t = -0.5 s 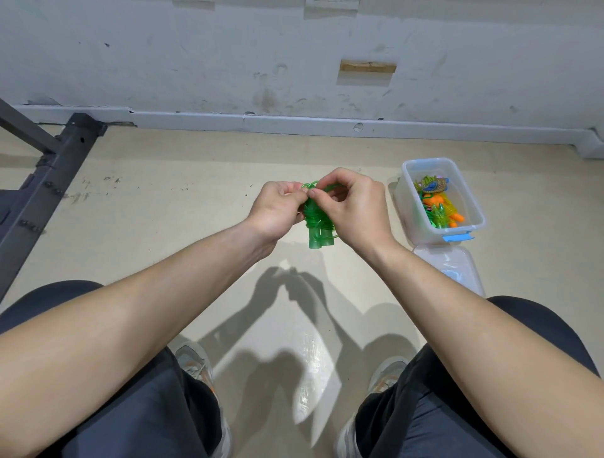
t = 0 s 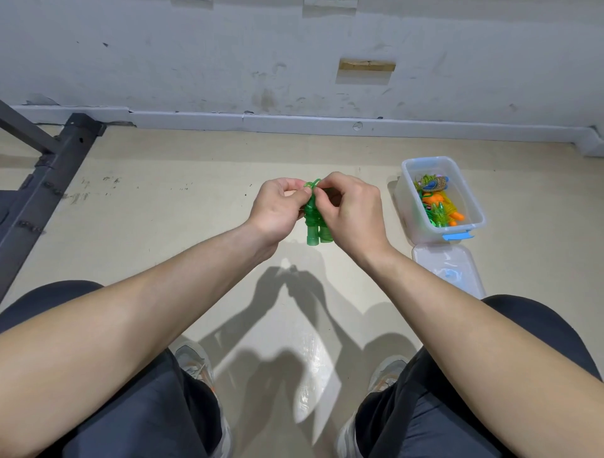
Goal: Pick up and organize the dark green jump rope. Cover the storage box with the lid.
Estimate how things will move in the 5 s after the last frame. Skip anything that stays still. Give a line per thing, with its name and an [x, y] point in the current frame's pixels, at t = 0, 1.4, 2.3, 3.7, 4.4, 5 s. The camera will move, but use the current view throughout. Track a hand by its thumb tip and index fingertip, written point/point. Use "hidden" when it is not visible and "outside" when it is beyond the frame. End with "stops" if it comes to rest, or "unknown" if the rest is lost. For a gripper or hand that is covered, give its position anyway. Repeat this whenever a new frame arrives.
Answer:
dark green jump rope: [315, 217] [323, 223] [327, 215] [329, 226] [334, 248] [451, 201]
left hand: [307, 189]/[310, 193] [317, 211]/[319, 211] [299, 198]/[300, 202] [269, 149]/[271, 156] [273, 164]/[278, 166] [408, 146]/[403, 154]
right hand: [320, 190]/[317, 195] [324, 200]/[318, 202] [314, 193]/[311, 215] [329, 198]/[318, 232] [332, 220]/[324, 254] [439, 193]/[449, 201]

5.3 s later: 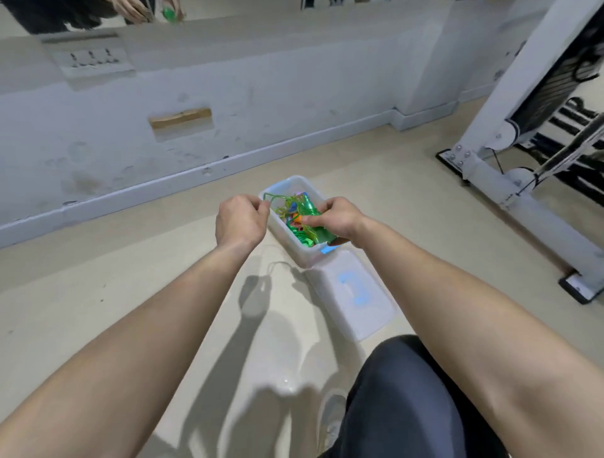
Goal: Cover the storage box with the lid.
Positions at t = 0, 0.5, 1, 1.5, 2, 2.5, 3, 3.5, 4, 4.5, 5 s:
dark green jump rope: [312, 217] [309, 214] [318, 221] [247, 232] [191, 260] [191, 260] [191, 260] hidden hidden hidden hidden
clear storage box with blue latches: [300, 222] [300, 222] [303, 217] [229, 245] [172, 279] [181, 287] stops
clear box lid with blue handle: [350, 293] [350, 293] [350, 293] [350, 293] [350, 293] [352, 288] [313, 236] [182, 252] [168, 277] stops
left hand: [261, 200]/[260, 221] [285, 209]/[283, 212] [279, 212]/[263, 198] [214, 258]/[202, 266] [214, 268]/[205, 276] [323, 278]/[318, 264] [273, 235]/[262, 218] [116, 273]/[120, 271] [127, 306]/[114, 298] [124, 308]/[115, 326] [116, 305]/[121, 310]
right hand: [297, 220]/[315, 216] [299, 216]/[312, 218] [328, 237]/[338, 240] [273, 237]/[273, 233] [257, 256]/[256, 253] [392, 329]/[403, 331] [357, 247]/[361, 240] [252, 236]/[247, 238] [223, 258]/[229, 251] [218, 255]/[234, 250] [228, 260]/[229, 261]

